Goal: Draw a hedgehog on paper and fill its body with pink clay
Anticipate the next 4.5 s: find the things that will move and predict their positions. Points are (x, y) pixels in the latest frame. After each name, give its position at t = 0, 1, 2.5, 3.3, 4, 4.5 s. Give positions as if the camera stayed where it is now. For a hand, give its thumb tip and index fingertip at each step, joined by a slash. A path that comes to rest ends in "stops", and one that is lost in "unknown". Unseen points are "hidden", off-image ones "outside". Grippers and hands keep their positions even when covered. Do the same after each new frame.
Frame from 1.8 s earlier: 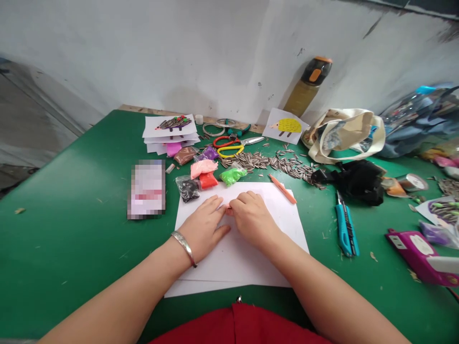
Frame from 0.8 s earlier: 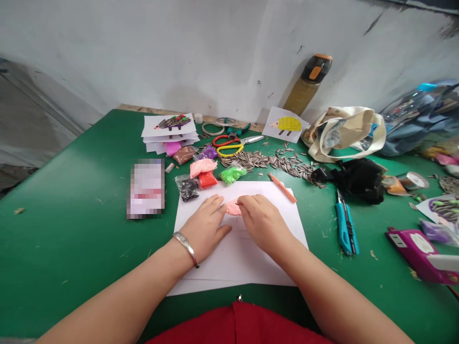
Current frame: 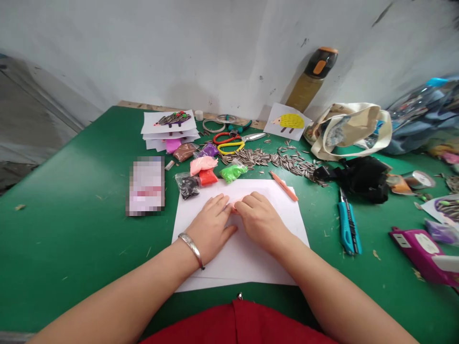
right hand: (240, 210)/(239, 216) (241, 209)/(239, 216) (240, 207)/(239, 215) (253, 202)/(248, 209) (254, 204)/(249, 207) (259, 201)/(254, 205)

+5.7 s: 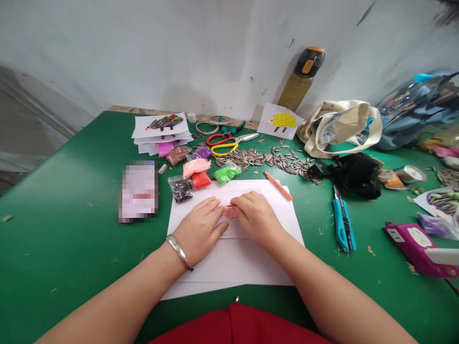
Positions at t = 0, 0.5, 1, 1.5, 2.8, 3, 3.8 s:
small dark sunflower seed: (229, 204) (229, 205) (228, 205) (225, 203) (232, 198) (230, 203) (237, 197)
right hand: (234, 206)/(231, 211) (228, 209)/(231, 215) (233, 204)/(230, 209) (231, 199)/(227, 206) (238, 196)/(232, 202) (236, 199)/(230, 205) (245, 196)/(238, 202)

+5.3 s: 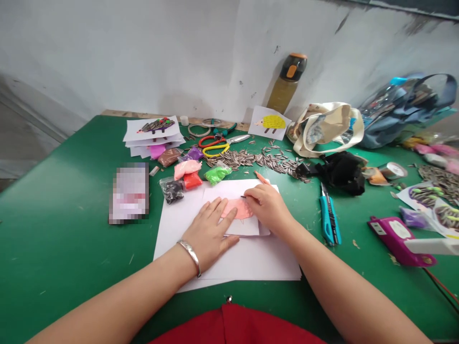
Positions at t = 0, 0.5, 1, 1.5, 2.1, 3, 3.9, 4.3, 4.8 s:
small dark sunflower seed: (243, 197) (241, 199) (239, 196) (237, 198) (235, 199) (244, 201) (250, 203) (251, 205) (253, 204)
right hand: (250, 195)/(243, 199) (249, 199)/(241, 203) (247, 196)/(239, 199) (243, 196)/(235, 201) (241, 197)/(235, 202) (250, 201)/(245, 205) (255, 204)/(251, 208) (256, 206)/(252, 210) (259, 206)/(254, 209)

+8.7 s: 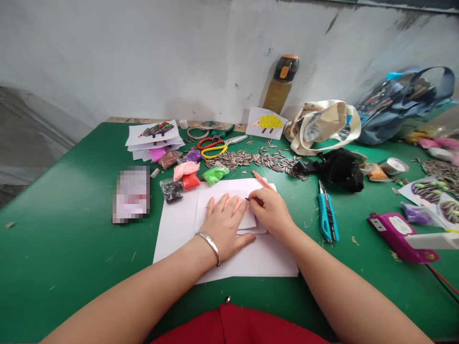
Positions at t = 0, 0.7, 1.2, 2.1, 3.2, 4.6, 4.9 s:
small dark sunflower seed: (247, 199) (247, 198) (249, 205) (247, 209) hidden (251, 202) (251, 203)
left hand: (254, 236)/(246, 204) (252, 237)/(244, 206) (252, 240)/(246, 207) (249, 239)/(244, 206) (248, 238)/(241, 203) (242, 237)/(242, 209) (244, 236)/(244, 208)
right hand: (255, 199)/(248, 205) (256, 198)/(249, 205) (257, 203)/(249, 209) (253, 205)/(245, 212) (246, 212)/(240, 213) (259, 199)/(253, 206) (258, 201)/(252, 207)

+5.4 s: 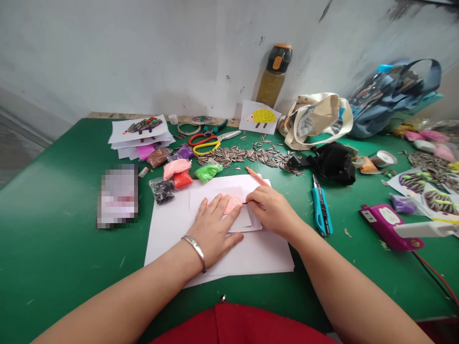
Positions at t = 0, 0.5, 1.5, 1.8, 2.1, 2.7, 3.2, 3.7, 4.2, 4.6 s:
left hand: (239, 234)/(240, 207) (239, 234)/(240, 206) (247, 231)/(241, 204) stops

